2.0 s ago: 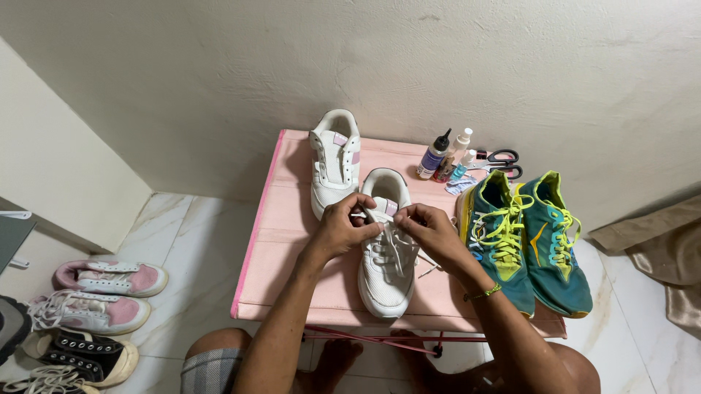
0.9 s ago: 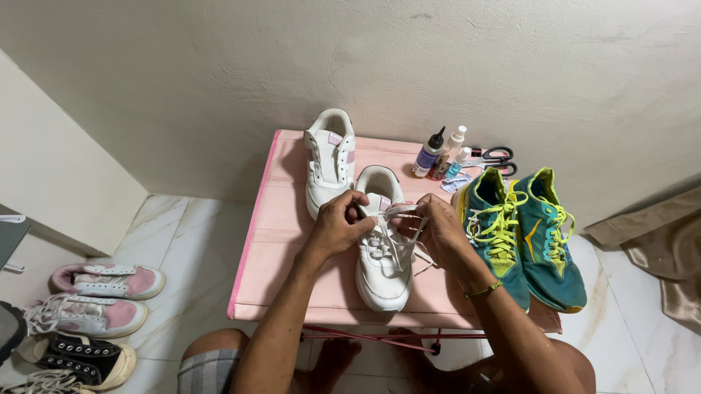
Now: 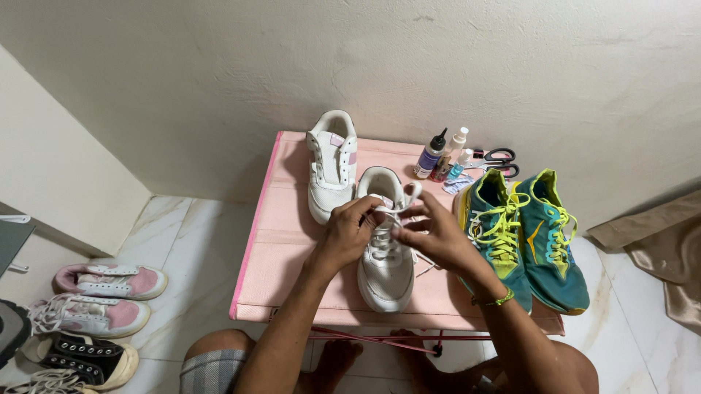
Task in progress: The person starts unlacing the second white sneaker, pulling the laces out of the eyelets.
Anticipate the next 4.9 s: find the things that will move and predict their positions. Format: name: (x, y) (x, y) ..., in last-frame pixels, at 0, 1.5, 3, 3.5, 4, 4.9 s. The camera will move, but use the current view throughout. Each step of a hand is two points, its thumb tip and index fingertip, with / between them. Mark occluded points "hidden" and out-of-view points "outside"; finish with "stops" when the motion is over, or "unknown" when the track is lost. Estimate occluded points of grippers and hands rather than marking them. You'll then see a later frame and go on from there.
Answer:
left hand: (384, 211)/(385, 208) (368, 200)/(354, 194) (388, 222)/(390, 218) (386, 222)/(376, 162) (369, 212)/(392, 200) (372, 220)/(389, 230)
right hand: (390, 235)/(402, 188) (431, 201)/(441, 165) (414, 217)/(403, 207) (402, 223)/(396, 218) (412, 234)/(409, 232) (400, 229)/(405, 237)

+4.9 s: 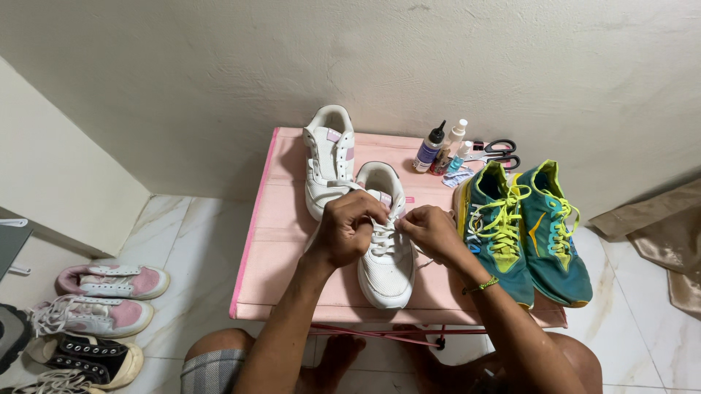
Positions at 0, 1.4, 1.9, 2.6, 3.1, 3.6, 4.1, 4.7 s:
left hand: (369, 216)/(386, 226) (359, 199)/(372, 189) (371, 202)/(366, 183) (373, 197)/(375, 182) (383, 200)/(378, 199) (379, 196)/(359, 176) (375, 193)/(365, 170) (374, 192)/(367, 183)
right hand: (398, 224)/(404, 232) (413, 213)/(413, 217) (407, 218)/(406, 221) (409, 222)/(407, 224) (402, 222)/(406, 225) (400, 228)/(405, 226) (404, 222)/(404, 226) (400, 232)/(403, 233)

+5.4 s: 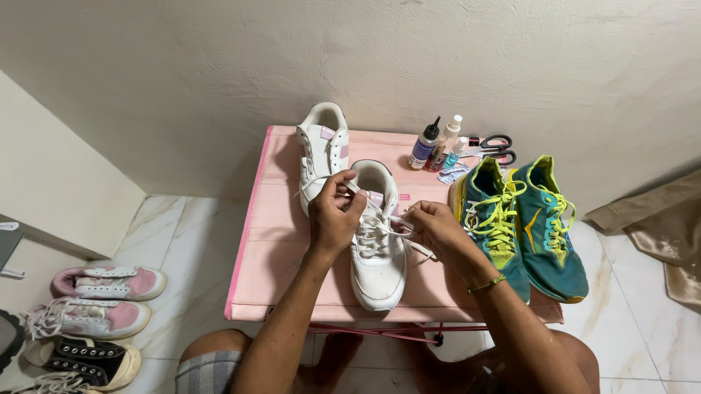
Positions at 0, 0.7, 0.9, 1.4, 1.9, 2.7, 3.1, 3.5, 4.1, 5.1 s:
right hand: (400, 214)/(403, 217) (392, 227)/(395, 234) (395, 224)/(396, 230) (400, 220)/(401, 227) (396, 219)/(395, 226) (402, 222)/(402, 227) (401, 219)/(402, 228) (406, 220)/(409, 227) (399, 226)/(400, 233) (395, 222)/(401, 229)

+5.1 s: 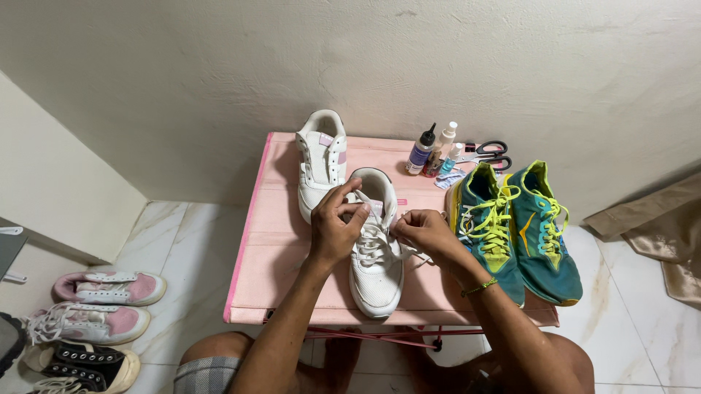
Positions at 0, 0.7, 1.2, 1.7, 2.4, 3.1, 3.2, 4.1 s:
left hand: (366, 207)/(360, 179) (367, 208)/(359, 179) (360, 202)/(353, 180) (360, 201)/(356, 197) (357, 201)/(352, 198) (356, 198)/(351, 196) (357, 199)/(352, 196) (347, 192)/(354, 191)
right hand: (392, 226)/(398, 233) (392, 231)/(396, 233) (399, 224)/(402, 229) (404, 210)/(407, 221) (397, 224)/(403, 216) (409, 216)/(407, 211) (408, 215)/(407, 211) (400, 225)/(403, 218)

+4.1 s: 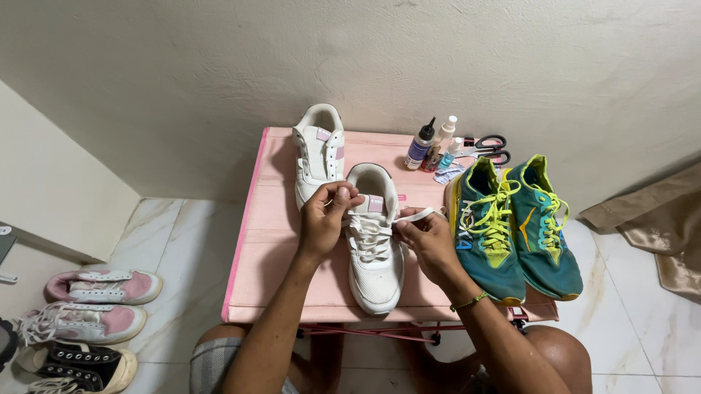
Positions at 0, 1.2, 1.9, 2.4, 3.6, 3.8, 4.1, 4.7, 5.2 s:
left hand: (345, 189)/(351, 187) (372, 225)/(350, 190) (371, 226)/(351, 191) (371, 226)/(350, 191) (367, 244)/(352, 190) (364, 245)/(354, 192) (367, 240)/(353, 189) (342, 208)/(354, 199) (331, 206)/(341, 198)
right hand: (398, 221)/(402, 214) (404, 211)/(401, 212) (397, 213)/(395, 213) (423, 198)/(412, 216) (382, 238)/(399, 206) (388, 239)/(397, 207) (389, 232)/(398, 212) (432, 195)/(438, 186) (432, 190)/(431, 190)

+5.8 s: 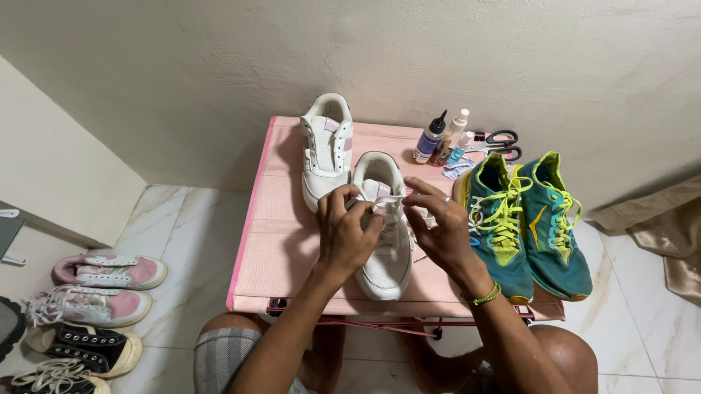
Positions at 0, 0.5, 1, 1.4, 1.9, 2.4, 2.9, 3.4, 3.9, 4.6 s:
left hand: (381, 212)/(371, 213) (365, 203)/(364, 201) (364, 202)/(368, 192) (366, 202)/(369, 193) (367, 203)/(369, 192) (351, 186)/(368, 193) (350, 181)/(357, 198) (368, 196)/(372, 194) (357, 186)/(363, 193) (367, 196)/(364, 193)
right hand: (406, 205)/(404, 205) (394, 229)/(399, 214) (396, 222)/(403, 215) (395, 222)/(401, 212) (396, 219)/(398, 220) (405, 220)/(405, 217) (395, 220)/(404, 200) (417, 199)/(416, 196) (429, 200)/(423, 174) (408, 225)/(405, 216)

